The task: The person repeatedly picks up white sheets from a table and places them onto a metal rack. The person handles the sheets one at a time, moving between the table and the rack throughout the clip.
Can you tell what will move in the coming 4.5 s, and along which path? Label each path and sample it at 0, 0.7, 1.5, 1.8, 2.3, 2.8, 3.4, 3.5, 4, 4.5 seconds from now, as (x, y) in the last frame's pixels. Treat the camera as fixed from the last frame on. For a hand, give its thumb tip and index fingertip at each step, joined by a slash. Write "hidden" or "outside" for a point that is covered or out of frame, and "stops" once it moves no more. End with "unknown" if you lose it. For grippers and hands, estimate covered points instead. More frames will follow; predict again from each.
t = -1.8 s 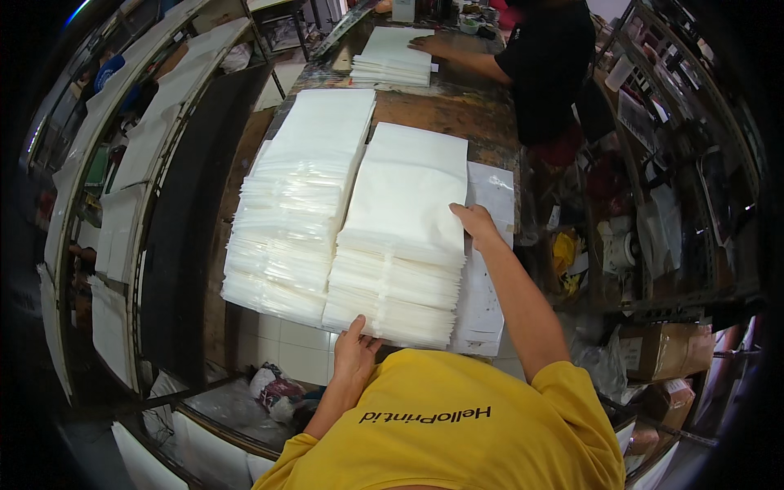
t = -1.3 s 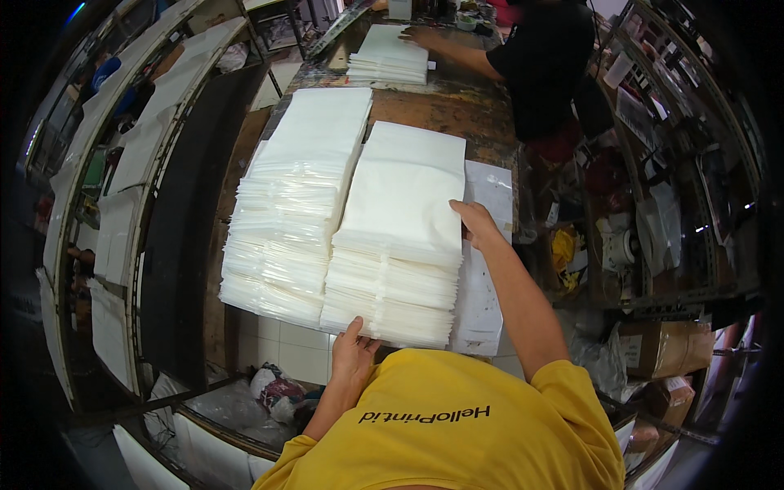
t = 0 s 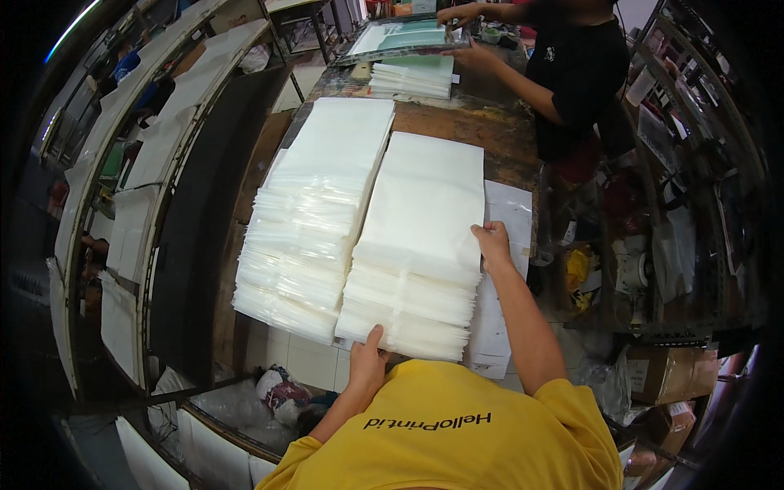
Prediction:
smaller stack of white sheets: (416, 243) (424, 205) stops
white sheet: hidden hidden hidden (420, 57) (420, 57) (420, 57) (420, 57) (420, 57) (404, 125) (489, 134)
left hand: (377, 327)/(377, 324) (388, 276)/(389, 273) (384, 309)/(375, 299) (397, 332)/(391, 317) (395, 327)/(391, 316) (375, 306)/(379, 301) (357, 162)/(357, 145) (358, 151)/(360, 135) (360, 151)/(357, 149) (482, 154)/(486, 149)
right hand: (471, 228)/(481, 226) (471, 185)/(478, 188) (504, 218)/(506, 219) (531, 275)/(530, 273) (537, 286)/(535, 285) (509, 387)/(510, 388) (521, 378)/(521, 376) (523, 381)/(523, 380) (505, 431)/(506, 434) (546, 374)/(543, 371)

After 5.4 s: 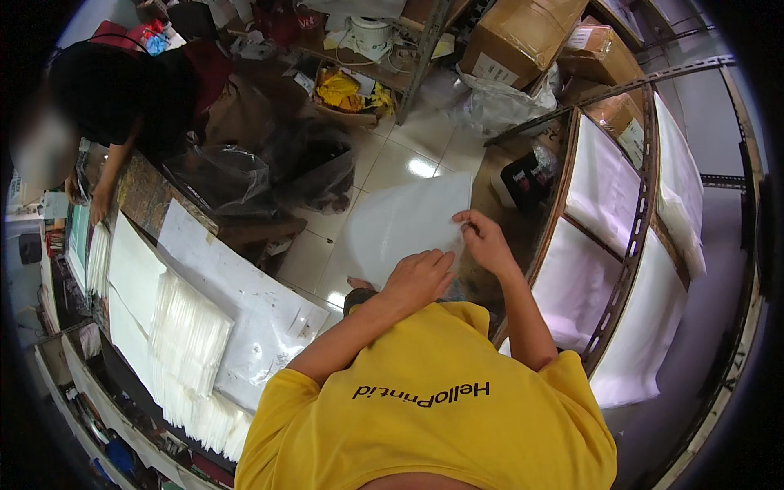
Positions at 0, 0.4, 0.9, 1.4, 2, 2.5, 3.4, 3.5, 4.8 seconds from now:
white sheet: (404, 227) (493, 155) (590, 145) (599, 174) (601, 187) stops
white sheet: hidden hidden hidden hidden hidden (76, 330) (107, 278) (112, 279) (516, 291)
left hand: (448, 276)/(448, 259) (397, 272)/(392, 262) (352, 295)/(348, 295) (366, 277)/(361, 275) (384, 270)/(379, 263) (219, 297)/(212, 284) (137, 310)/(139, 308) (130, 310)/(131, 310) (413, 328)/(417, 320)
right hand: (464, 229)/(458, 221) (523, 145)/(526, 139) (609, 196)/(609, 198) (598, 225)/(599, 229) (597, 216)/(599, 216) (495, 169)/(495, 172) (474, 267)/(476, 270) (459, 269)/(459, 270) (536, 266)/(539, 258)

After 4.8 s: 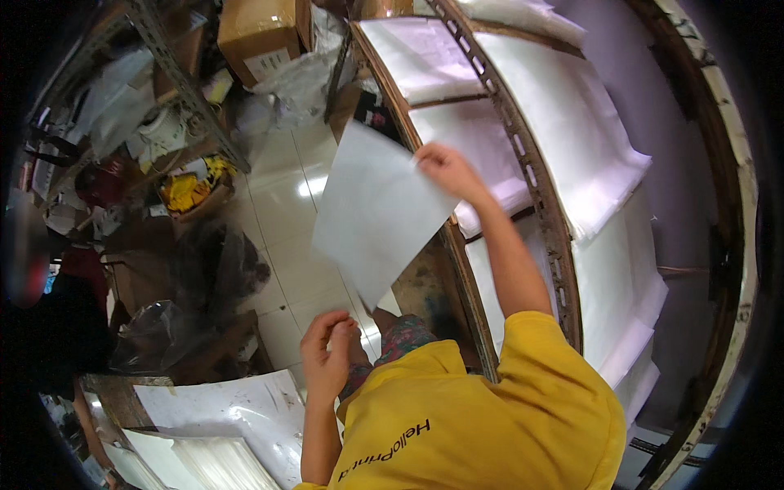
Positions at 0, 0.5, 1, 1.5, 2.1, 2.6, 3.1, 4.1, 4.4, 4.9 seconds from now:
white sheet: (377, 211) (471, 147) (482, 164) (480, 165) (427, 208) stops
white sheet: hidden hidden hidden hidden hidden outside outside outside outside (127, 431)
left hand: (343, 325)/(344, 314) (257, 365)/(251, 367) (322, 291)/(289, 298) (331, 276)/(337, 279) (329, 348)/(329, 337) outside/(215, 487) outside (201, 489)/(194, 486) outside (136, 378)/(125, 369)
right hand: (420, 169)/(418, 161) (558, 167)/(559, 169) (568, 190)/(568, 192) (570, 197)/(569, 200) (521, 170)/(524, 165) (284, 262)/(282, 265) (334, 265)/(337, 263) (355, 273)/(356, 269) (363, 284)/(363, 284) (259, 365)/(260, 349)

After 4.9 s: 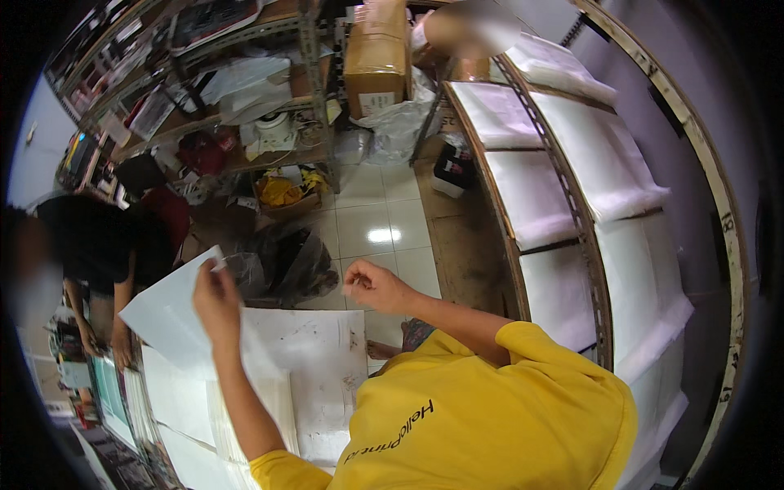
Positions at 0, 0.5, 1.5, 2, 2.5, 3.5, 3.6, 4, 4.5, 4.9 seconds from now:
white sheet: (178, 312) (408, 261) (513, 179) (523, 193) (524, 192) (536, 210) stops
white sheet: hidden hidden hidden hidden hidden (163, 482) (163, 482) (172, 423) (190, 413) (370, 382)
left hand: (222, 271)/(214, 260) (430, 229)/(418, 214) (392, 316)/(387, 310) (397, 319)/(393, 313) (398, 325)/(392, 320) (252, 448)/(242, 441) (218, 460)/(209, 456) (202, 448)/(201, 447) (218, 428)/(214, 422) (408, 403)/(408, 397)
right hand: (345, 293)/(349, 283) (440, 275)/(448, 260) (548, 217)/(543, 221) (549, 233)/(548, 236) (542, 237)/(541, 241) (453, 289)/(452, 290) (441, 303)/(439, 302) (466, 331)/(467, 331) (409, 366)/(406, 350) (423, 414)/(418, 391)

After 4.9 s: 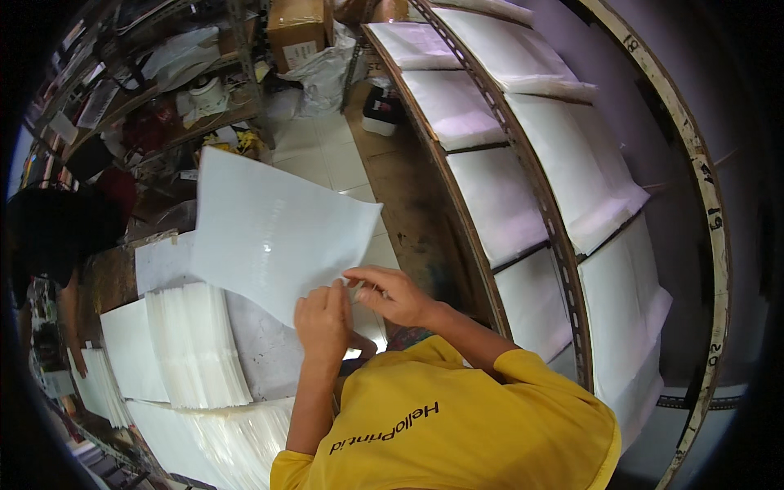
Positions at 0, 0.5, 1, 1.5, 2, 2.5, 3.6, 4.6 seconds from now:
white sheet: (279, 235) (387, 250) (472, 182) (510, 208) (507, 208) stops
left hand: (343, 292)/(340, 283) (427, 324)/(425, 306) (397, 374)/(391, 371) (403, 382)/(398, 379) (404, 383)/(398, 380) (413, 368)/(404, 361) (196, 441)/(188, 436) (209, 419)/(205, 410)
right hand: (358, 298)/(347, 272) (429, 255)/(429, 249) (548, 188)/(547, 186) (588, 227)/(586, 233) (584, 231)/(582, 237) (567, 227)/(569, 228) (446, 314)/(445, 313) (392, 368)/(385, 347)

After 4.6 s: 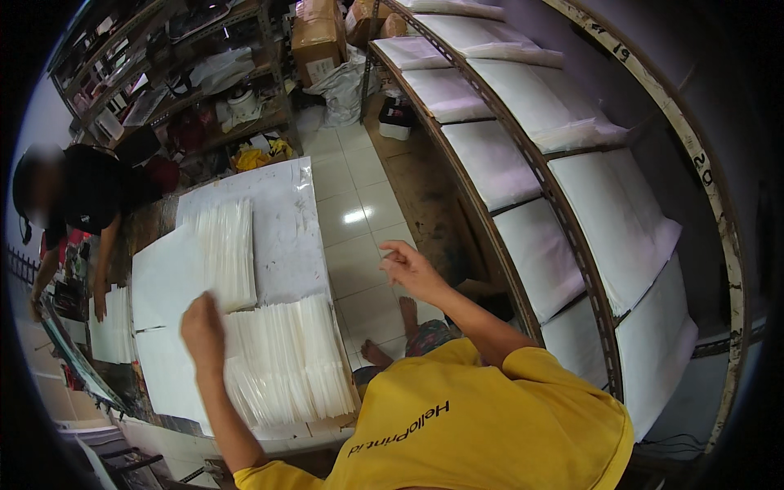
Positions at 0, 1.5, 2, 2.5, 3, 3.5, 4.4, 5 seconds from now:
white sheet: (172, 276) (469, 134) (482, 156) (491, 161) stops
left hand: (208, 306)/(207, 297) (387, 285)/(381, 281) (390, 271)/(385, 268) (391, 280)/(385, 274) (317, 326)/(311, 315) (216, 425)/(212, 423) (204, 431)/(205, 425) (214, 426)/(212, 422)
right hand: (385, 264)/(380, 249) (517, 178)/(515, 183) (522, 204)/(526, 204) (524, 205)/(523, 208) (464, 253)/(464, 252) (406, 316)/(410, 313) (387, 486)/(304, 444) unknown

